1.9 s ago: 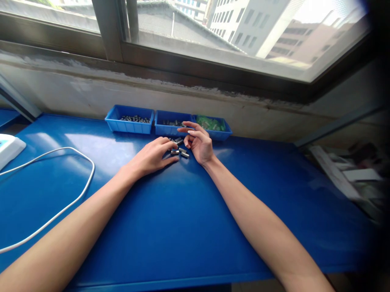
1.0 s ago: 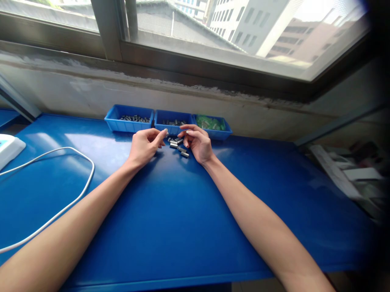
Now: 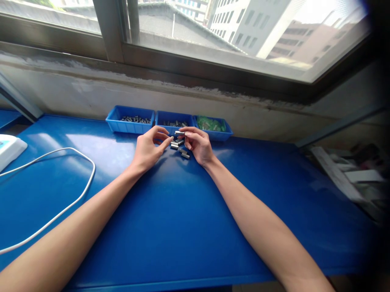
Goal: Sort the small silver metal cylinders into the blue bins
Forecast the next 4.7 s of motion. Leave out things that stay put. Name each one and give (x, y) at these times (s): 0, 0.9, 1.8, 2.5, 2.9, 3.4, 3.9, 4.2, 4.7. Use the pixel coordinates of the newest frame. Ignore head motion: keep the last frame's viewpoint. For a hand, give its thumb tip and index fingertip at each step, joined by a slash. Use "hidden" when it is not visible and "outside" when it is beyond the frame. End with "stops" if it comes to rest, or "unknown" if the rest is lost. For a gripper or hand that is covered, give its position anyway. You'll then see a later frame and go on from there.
small silver metal cylinder: (174, 146) (173, 148) (172, 138) (183, 128) hidden hidden hidden hidden hidden
small silver metal cylinder: (183, 152) (183, 152) (183, 152) (183, 152) (181, 153) (174, 146) (169, 136) (176, 139) (185, 124)
left hand: (175, 139)/(170, 136) (172, 149)/(177, 147) (175, 137)/(169, 134) (179, 144)/(177, 139) (181, 157)/(183, 155) (177, 148)/(179, 144) (172, 136)/(169, 133) (178, 142)/(171, 137) (183, 152)/(185, 150)
right hand: (187, 134)/(181, 130) (194, 131)/(186, 124) (183, 137)/(176, 133) (194, 131)/(187, 126) (193, 132)/(187, 121) (193, 131)/(186, 125) (185, 135)/(178, 130) (181, 138)/(173, 136) (192, 130)/(187, 124)

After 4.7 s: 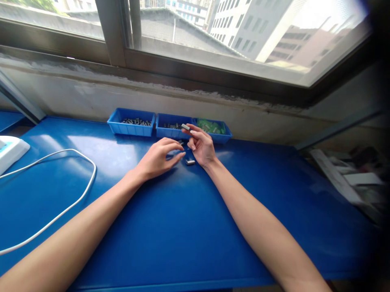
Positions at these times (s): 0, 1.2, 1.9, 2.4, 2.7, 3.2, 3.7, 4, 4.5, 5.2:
small silver metal cylinder: (190, 162) (186, 159) (172, 138) (175, 137) hidden hidden hidden hidden hidden hidden
left hand: (183, 154)/(185, 152) (187, 163)/(186, 168) (174, 139)/(168, 134) (175, 141)/(171, 134) (175, 149)/(178, 144) (181, 158)/(186, 150) (179, 155)/(180, 152) (181, 157)/(183, 147) (172, 156)/(176, 147) (171, 144)/(170, 143)
right hand: (192, 132)/(187, 126) (197, 131)/(190, 126) (181, 139)/(175, 133) (185, 138)/(177, 134) (193, 134)/(186, 122) (196, 133)/(188, 125) (196, 132)/(188, 126) (196, 131)/(188, 127) (190, 134)/(184, 132) (190, 134)/(184, 132)

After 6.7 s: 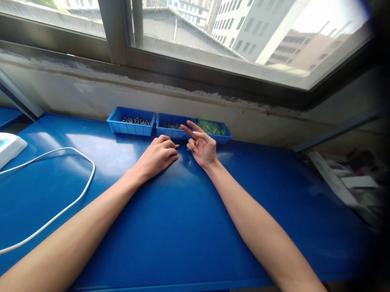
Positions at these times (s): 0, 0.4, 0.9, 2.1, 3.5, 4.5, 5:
small silver metal cylinder: (173, 148) (172, 145) (171, 142) (180, 134) hidden hidden hidden
small silver metal cylinder: (175, 147) (175, 147) (175, 147) (175, 147) (168, 140) (172, 139) (179, 128)
left hand: (179, 156)/(178, 157) (178, 155)/(181, 153) (176, 143)/(172, 140) (174, 139)/(170, 133) (173, 140)/(169, 135) (174, 141)/(169, 137) (170, 150)/(170, 148)
right hand: (195, 133)/(187, 122) (194, 134)/(186, 126) (188, 136)/(181, 131) (191, 134)/(182, 131) (180, 139)/(173, 135) (182, 139)/(175, 136) (188, 136)/(182, 126)

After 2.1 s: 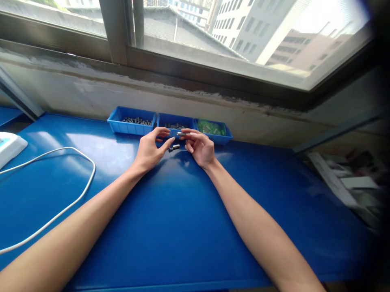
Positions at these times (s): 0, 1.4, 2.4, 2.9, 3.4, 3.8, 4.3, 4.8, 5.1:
small silver metal cylinder: (176, 147) (169, 140) (173, 139) (180, 128) hidden hidden hidden hidden hidden
small silver metal cylinder: hidden (165, 152) (165, 152) (161, 149) (158, 132) (158, 134) (149, 120) hidden hidden
small silver metal cylinder: (171, 150) (171, 150) (171, 150) (171, 150) (171, 150) (171, 150) (171, 150) (169, 146) (165, 140)
left hand: (175, 139)/(171, 133) (174, 141)/(170, 136) (175, 141)/(170, 138) (171, 150)/(171, 148) (162, 131)/(158, 134) (164, 134)/(159, 133) (152, 122)/(151, 118) (169, 149)/(174, 148) (167, 141)/(168, 140)
right hand: (192, 135)/(182, 131) (181, 139)/(174, 135) (183, 139)/(176, 136) (188, 136)/(183, 126) (188, 136)/(181, 130) (187, 136)/(181, 131) (187, 136)/(181, 133) (178, 139)/(175, 138) (178, 139)/(175, 138)

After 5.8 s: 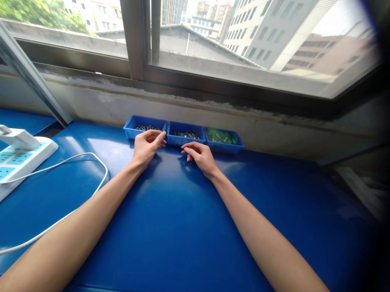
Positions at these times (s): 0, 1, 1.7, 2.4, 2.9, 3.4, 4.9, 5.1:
left hand: (168, 132)/(164, 135) (171, 139)/(164, 150) (177, 153)/(168, 161) (177, 154)/(167, 161) (177, 148)/(180, 142) (174, 149)/(182, 138) (178, 151)/(179, 152) (176, 153)/(178, 154)
right hand: (185, 149)/(182, 148) (201, 145)/(207, 156) (185, 156)/(194, 167) (185, 157)/(191, 166) (195, 148)/(194, 136) (197, 147)/(193, 138) (202, 144)/(210, 127) (202, 145)/(210, 127)

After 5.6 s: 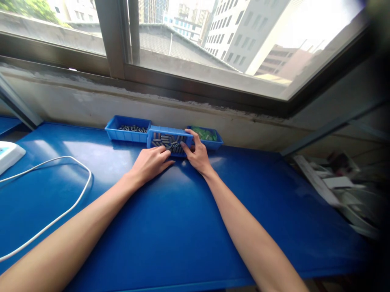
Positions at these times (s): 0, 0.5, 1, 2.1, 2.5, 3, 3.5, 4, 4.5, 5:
blue plastic bin: (170, 141) (170, 141) (168, 140) (168, 137) (169, 137) (169, 137) (170, 135) (175, 130) (170, 132) (172, 131)
pile of silver metal cylinders: (169, 143) (168, 146) (167, 149) (168, 150) (168, 151) (170, 155) (173, 158) (178, 157) stops
left hand: (172, 162)/(165, 160) (177, 164)/(178, 160) (176, 162)/(178, 158) (176, 162)/(179, 157) (175, 162)/(177, 158) (176, 163)/(175, 161) (175, 164)/(176, 154) (172, 155)/(172, 147) (172, 154)/(171, 151) (171, 153)/(169, 149)
right hand: (183, 143)/(185, 131) (182, 144)/(184, 130) (181, 143)/(181, 132) (181, 144)/(180, 134) (182, 145)/(180, 134) (181, 146)/(181, 135) (183, 146)/(182, 135) (188, 139)/(189, 129) (182, 126)/(184, 120) (180, 124)/(184, 119)

